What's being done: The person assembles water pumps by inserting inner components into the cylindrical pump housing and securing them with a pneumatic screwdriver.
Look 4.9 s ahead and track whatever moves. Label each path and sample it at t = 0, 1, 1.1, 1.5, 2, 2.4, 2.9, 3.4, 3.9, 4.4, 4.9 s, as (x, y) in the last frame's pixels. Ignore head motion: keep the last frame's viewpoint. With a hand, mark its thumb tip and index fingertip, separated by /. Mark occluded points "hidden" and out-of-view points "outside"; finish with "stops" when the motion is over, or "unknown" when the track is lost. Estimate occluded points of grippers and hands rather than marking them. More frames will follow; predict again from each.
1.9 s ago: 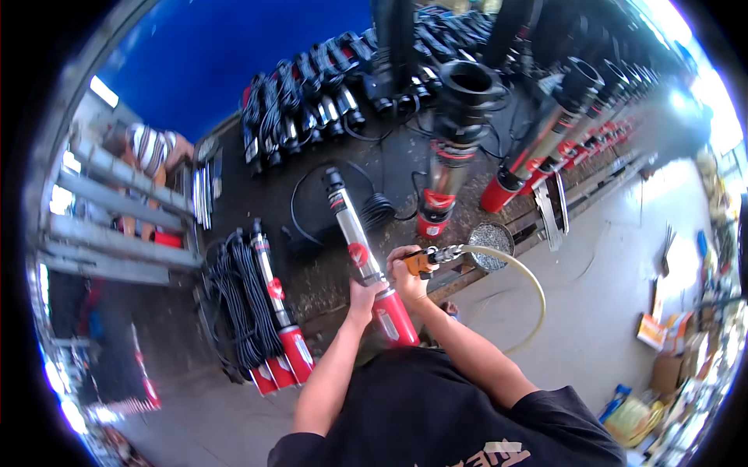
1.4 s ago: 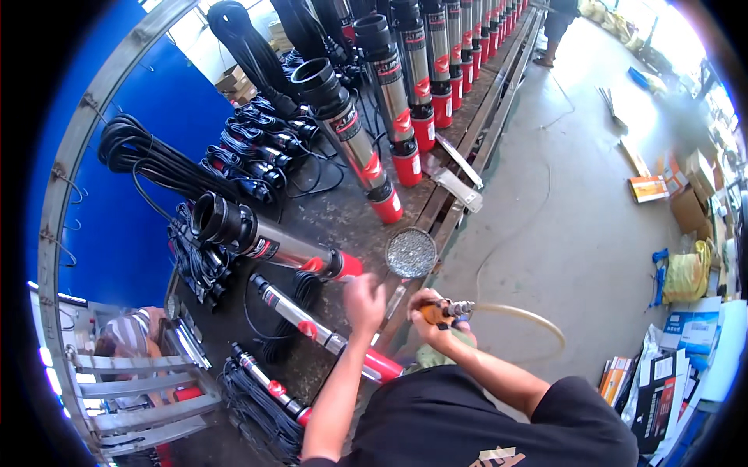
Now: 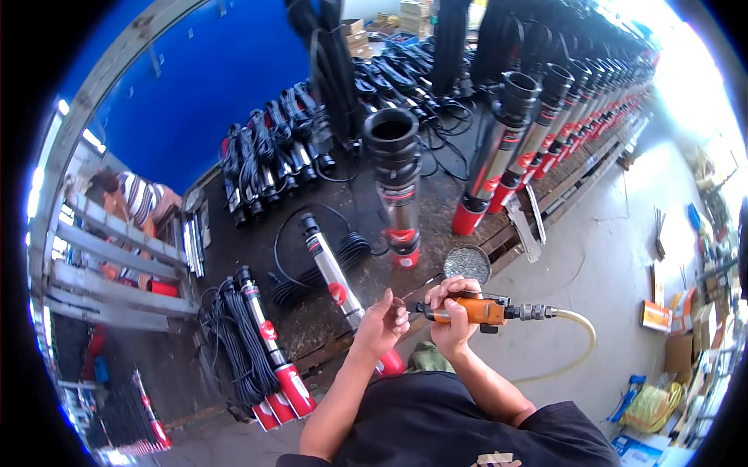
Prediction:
steel water pump with red base and black cord: (345, 299) (345, 299) (345, 299) (345, 299) (345, 299) (345, 299) (346, 297) (338, 312) stops
orange pneumatic screwdriver: (471, 311) (443, 310) (443, 310) (424, 324) (402, 309) (399, 309) (402, 296) (396, 291) (366, 293) (352, 280) (347, 233)
left hand: (386, 291)/(398, 303) (365, 308)/(376, 307) (367, 308)/(377, 309) (370, 320)/(377, 327) (363, 328)/(368, 328) (337, 328)/(342, 328) (362, 304)/(361, 303) (342, 346)/(344, 341) (325, 302)/(333, 304) (331, 279)/(339, 281) (331, 254)/(333, 252)
right hand: (449, 304)/(455, 291) (422, 304)/(426, 292) (421, 304)/(426, 292) (400, 320)/(404, 312) (379, 309)/(382, 300) (377, 310)/(378, 304) (380, 300)/(378, 292) (379, 292)/(379, 284) (342, 292)/(339, 278) (331, 279)/(331, 263) (329, 237)/(329, 228)

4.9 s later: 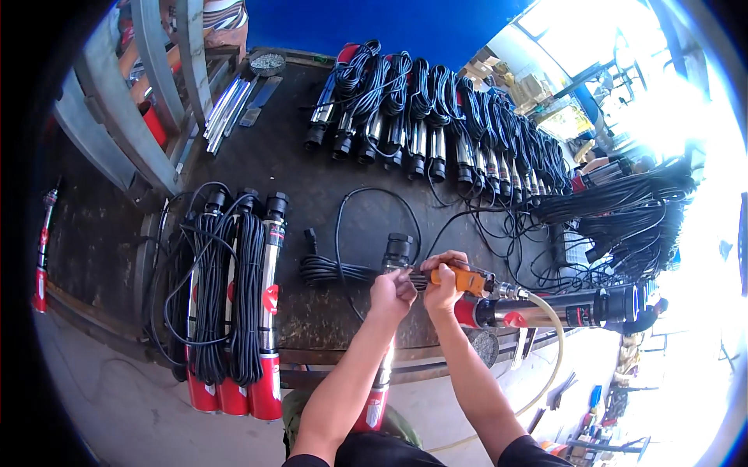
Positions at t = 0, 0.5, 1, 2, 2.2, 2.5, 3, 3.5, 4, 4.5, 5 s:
orange pneumatic screwdriver: (463, 280) (464, 268) (463, 262) (487, 296) (493, 295) (476, 282) (467, 263) (461, 255) (455, 253) (450, 255) (452, 261)
left hand: (400, 267)/(407, 269) (379, 285)/(385, 278) (370, 274)/(378, 282) (408, 275)/(413, 281) (416, 275)/(420, 279) (409, 265)/(414, 272) (406, 280)/(413, 286) (401, 364)/(376, 338) (396, 360)/(374, 337) (430, 332)/(399, 308) (470, 270)/(480, 252)
right hand: (441, 267)/(444, 258) (442, 256)/(441, 251) (443, 249)/(442, 247) (469, 282)/(469, 268) (475, 282)/(474, 268) (457, 270)/(456, 258) (445, 254)/(444, 247) (437, 246)/(436, 243) (434, 245)/(432, 245) (428, 248)/(433, 240) (446, 267)/(450, 257)

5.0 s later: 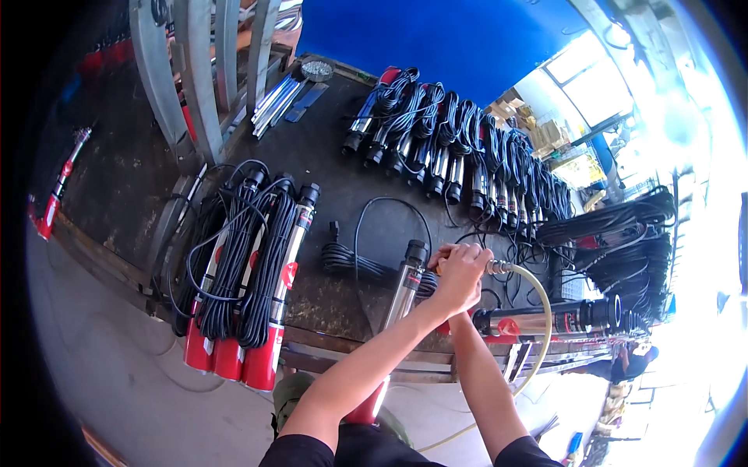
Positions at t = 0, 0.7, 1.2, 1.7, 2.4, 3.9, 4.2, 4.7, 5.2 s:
orange pneumatic screwdriver: (458, 267) (461, 268) (478, 374) (504, 430) (506, 431) (433, 379) (412, 397) (441, 359) (444, 351)
left hand: (474, 275)/(485, 259) (484, 278)/(497, 260) (486, 398)/(510, 377) (460, 368)/(465, 363) (483, 384)/(482, 384) (364, 334)/(369, 338) (373, 339)/(375, 344) (375, 339)/(376, 344) (366, 329)/(369, 335)
right hand: (452, 272)/(457, 264) (451, 272)/(455, 263) (452, 359)/(458, 348) (508, 425)/(510, 417) (507, 426)/(512, 416) (426, 363)/(430, 357) (404, 383)/(415, 373) (429, 347)/(436, 337) (430, 342)/(431, 337)

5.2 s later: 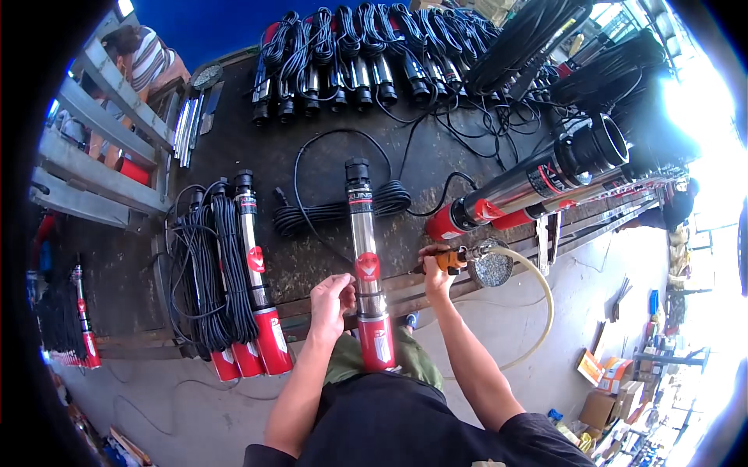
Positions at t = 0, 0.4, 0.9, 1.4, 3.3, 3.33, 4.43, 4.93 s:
orange pneumatic screwdriver: (448, 260) (454, 293) (474, 314) (461, 287) (385, 164) (388, 163) (396, 158) (436, 262)
left hand: (344, 275)/(350, 280) (336, 281)/(341, 285) (360, 287)/(364, 287) (384, 265)/(391, 269) (400, 294)/(367, 275) (399, 294)/(367, 275) (395, 289)/(362, 270) (377, 298)/(340, 284)
right hand: (427, 257)/(427, 251) (438, 281)/(442, 269) (456, 302)/(464, 283) (449, 286)/(455, 261) (385, 169)/(383, 159) (385, 168)/(383, 158) (382, 163)/(383, 151) (451, 255)/(429, 259)

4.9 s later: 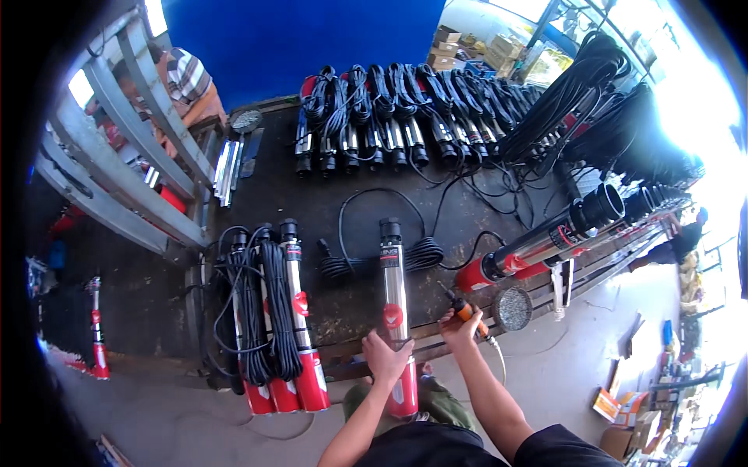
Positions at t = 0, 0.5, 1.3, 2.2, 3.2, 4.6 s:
steel water pump with red base and black cord: (395, 316) (383, 317) (384, 330) (393, 330) (399, 327) (399, 327)
long metal cable guard strip: hidden (584, 282) (584, 282) (583, 282) (606, 336) (456, 312)
left hand: (411, 343)/(376, 331) (379, 341)/(360, 330) (399, 344)/(365, 336) (395, 351)/(368, 338) (516, 344)/(512, 329) (339, 213)/(351, 218)
right hand: (476, 304)/(456, 308) (398, 301)/(395, 299) (402, 378)/(411, 355) (557, 296)/(561, 298) (504, 354)/(498, 350) (464, 357)/(472, 351)

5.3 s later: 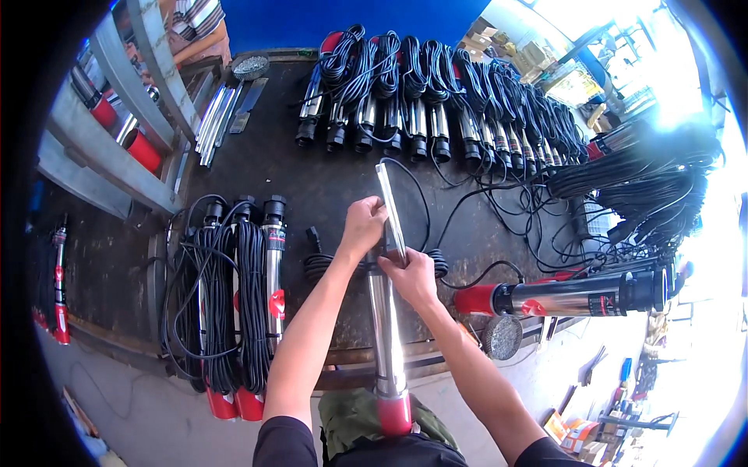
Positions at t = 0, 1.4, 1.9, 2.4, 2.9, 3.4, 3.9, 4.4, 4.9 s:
long metal cable guard strip: (390, 212) (405, 311) (407, 329) (393, 332) (398, 336) (411, 335) stops
left hand: (388, 205)/(389, 214) (378, 289)/(359, 284) (384, 289)/(359, 278) (390, 289)/(362, 276) (390, 287)/(362, 265) stops
right hand: (381, 260)/(395, 263) (381, 349)/(391, 326) (423, 339)/(427, 339) (394, 282)/(396, 278) (404, 274)/(405, 260) (490, 341)/(494, 339) (502, 341)/(504, 338) (412, 289)/(409, 287) (395, 272)/(398, 271)

